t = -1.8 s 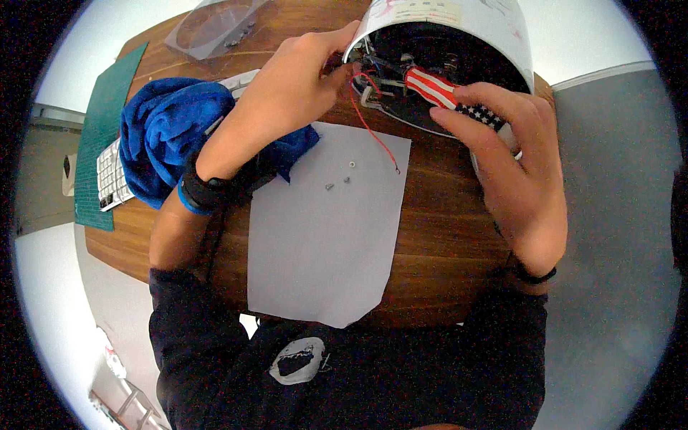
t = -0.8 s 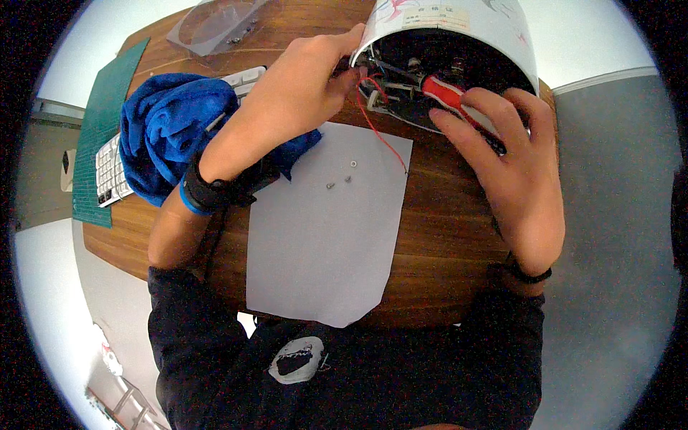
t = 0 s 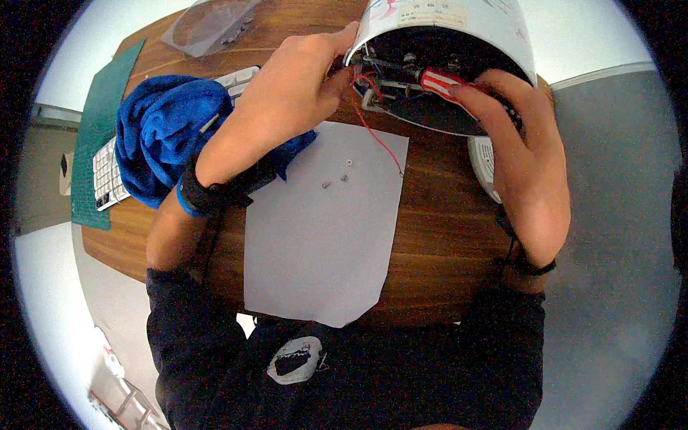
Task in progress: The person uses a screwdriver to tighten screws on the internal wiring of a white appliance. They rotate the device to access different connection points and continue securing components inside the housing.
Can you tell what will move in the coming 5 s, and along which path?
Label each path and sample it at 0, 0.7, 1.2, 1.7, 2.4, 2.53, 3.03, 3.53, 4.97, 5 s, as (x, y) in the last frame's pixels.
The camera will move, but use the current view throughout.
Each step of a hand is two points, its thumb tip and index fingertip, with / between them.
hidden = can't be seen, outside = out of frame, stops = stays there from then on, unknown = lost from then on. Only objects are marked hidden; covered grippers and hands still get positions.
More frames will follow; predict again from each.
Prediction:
stars-and-stripes screwdriver: (451, 88) (447, 91) (443, 99) (441, 93) (441, 89) (440, 90) (437, 95) (435, 93) (400, 94) (398, 94)
white rice cooker with open base: (443, 57) (440, 59) (439, 58) (439, 57) (437, 56) (437, 56) (437, 57) (437, 55) (420, 43) (418, 43)
left hand: (353, 66)/(371, 35) (353, 71)/(372, 40) (350, 68)/(377, 32) (352, 68)/(377, 28) (348, 70)/(375, 31) (348, 68)/(371, 32) (351, 68)/(373, 38) (347, 69)/(374, 31) (322, 65)/(335, 48) (322, 65)/(335, 48)
right hand: (491, 124)/(463, 92) (469, 127)/(446, 96) (468, 139)/(476, 97) (467, 136)/(453, 91) (463, 128)/(443, 79) (466, 124)/(443, 84) (449, 126)/(455, 75) (447, 127)/(449, 80) (426, 138)/(396, 112) (424, 139)/(395, 113)

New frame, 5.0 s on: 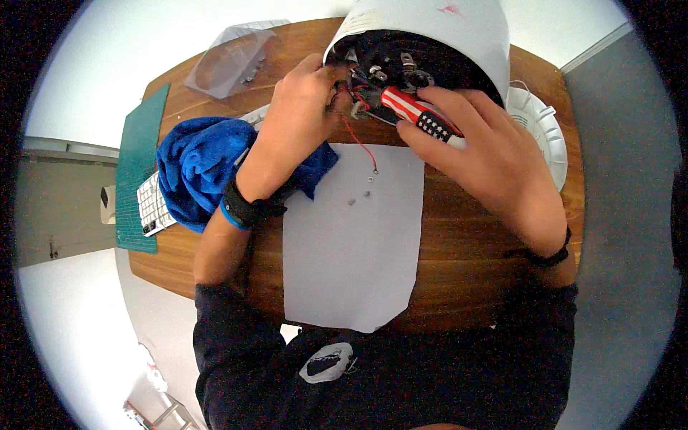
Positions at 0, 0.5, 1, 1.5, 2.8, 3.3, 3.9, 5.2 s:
stars-and-stripes screwdriver: (409, 107) (404, 112) (399, 118) (400, 116) (409, 108) (408, 114) (403, 116) (397, 119)
left hand: (339, 91)/(347, 73) (344, 91)/(348, 73) (342, 99)/(348, 85) stops
right hand: (441, 146)/(408, 126) (435, 161)/(412, 141) (428, 159)/(401, 138) (427, 164)/(408, 143) (435, 154)/(420, 126) (444, 159)/(419, 132) (436, 156)/(407, 133) (432, 160)/(416, 147)

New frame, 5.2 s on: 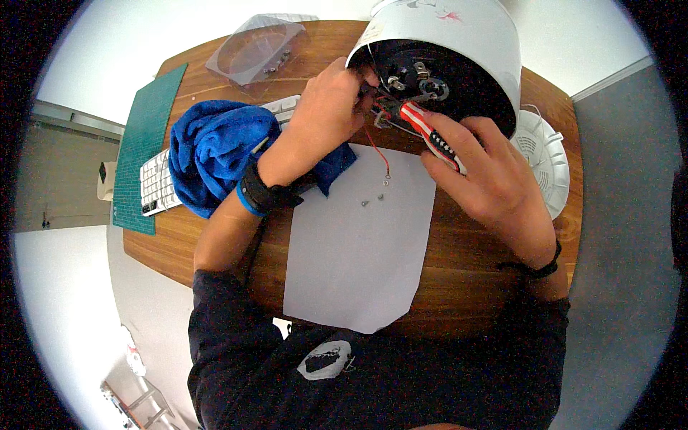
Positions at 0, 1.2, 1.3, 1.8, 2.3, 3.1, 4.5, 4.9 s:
right hand: (448, 167)/(436, 152) (457, 157)/(423, 118) (465, 163)/(429, 126) (446, 169)/(438, 154) (439, 171)/(431, 156) (440, 172)/(423, 149) (433, 165)/(415, 153) (440, 160)/(422, 142)

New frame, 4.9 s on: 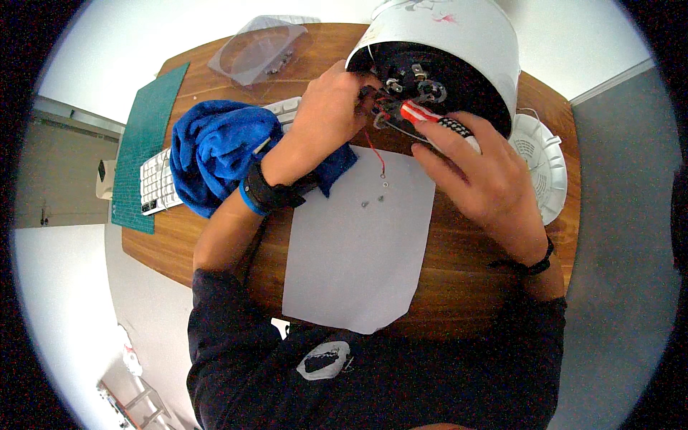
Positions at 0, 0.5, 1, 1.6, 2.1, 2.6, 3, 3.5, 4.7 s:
stars-and-stripes screwdriver: (427, 118) (416, 127) (427, 121) (422, 125) (417, 126) (423, 124) (426, 119) (434, 116) (430, 162)
left hand: (361, 103)/(373, 83) (362, 102)/(375, 80) (364, 103)/(369, 87) (366, 102)/(373, 88) (364, 102)/(373, 85) (365, 99)/(374, 86) (368, 100)/(377, 86) (366, 102)/(378, 85) (357, 118)/(364, 103)
right hand: (441, 163)/(423, 146) (435, 168)/(411, 142) (450, 163)/(448, 154) (439, 172)/(429, 152) (437, 170)/(416, 139) (441, 160)/(422, 135) (443, 157)/(425, 139) (449, 153)/(431, 125) (447, 214)/(442, 204)

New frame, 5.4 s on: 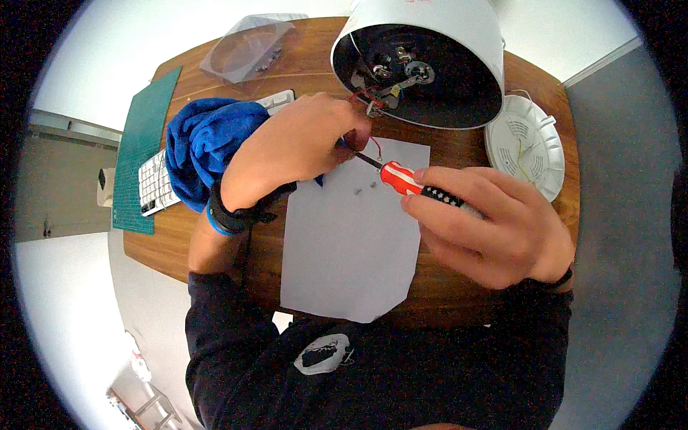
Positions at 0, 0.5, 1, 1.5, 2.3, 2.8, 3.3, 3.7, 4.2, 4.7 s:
stars-and-stripes screwdriver: (413, 185) (423, 179) (446, 159) (449, 115) (435, 98) (439, 106) (444, 106) (444, 108) (445, 109) (438, 103)
white rice cooker with open base: (419, 56) (419, 56) (419, 56) (422, 54) (404, 51) (410, 55) (418, 57) stops
left hand: (352, 147)/(354, 144) (349, 151)/(349, 147) (357, 138)/(351, 131) (362, 76)/(354, 29) (327, 58)/(330, 21) (331, 56)/(343, 11) (342, 63)/(345, 29) (341, 64)/(340, 40) (343, 63)/(342, 38) (343, 63)/(345, 37)
right hand: (436, 227)/(427, 212) (445, 220)/(429, 201) (470, 189)/(454, 174) (481, 139)/(449, 116) (465, 124)/(436, 100) (466, 128)/(441, 109) (463, 128)/(447, 110) (462, 126)/(446, 111) (455, 122)/(450, 99) (462, 131)/(433, 107)

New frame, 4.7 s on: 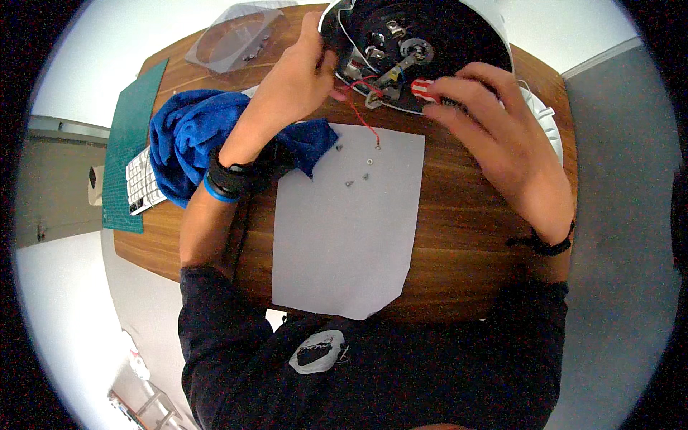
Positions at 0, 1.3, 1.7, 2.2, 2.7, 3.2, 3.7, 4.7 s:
stars-and-stripes screwdriver: (435, 94) (480, 55) (469, 38) (475, 21) (494, 21) (509, 24) (513, 30) (511, 35)
white rice cooker with open base: (416, 45) (482, 45) (464, 41) (464, 32) (475, 32) (471, 20) (474, 23) (479, 22)
left hand: (334, 51)/(336, 24) outside outside outside (403, 19)/outside (435, 32)/outside (451, 30)/outside (453, 27)/outside
right hand: (460, 123)/(430, 98) (490, 80)/(492, 43) (501, 66)/(505, 29) (506, 39)/(507, 15) (519, 46)/(529, 23) (534, 50)/(550, 26) (535, 56)/(549, 34) (536, 68)/(538, 34)

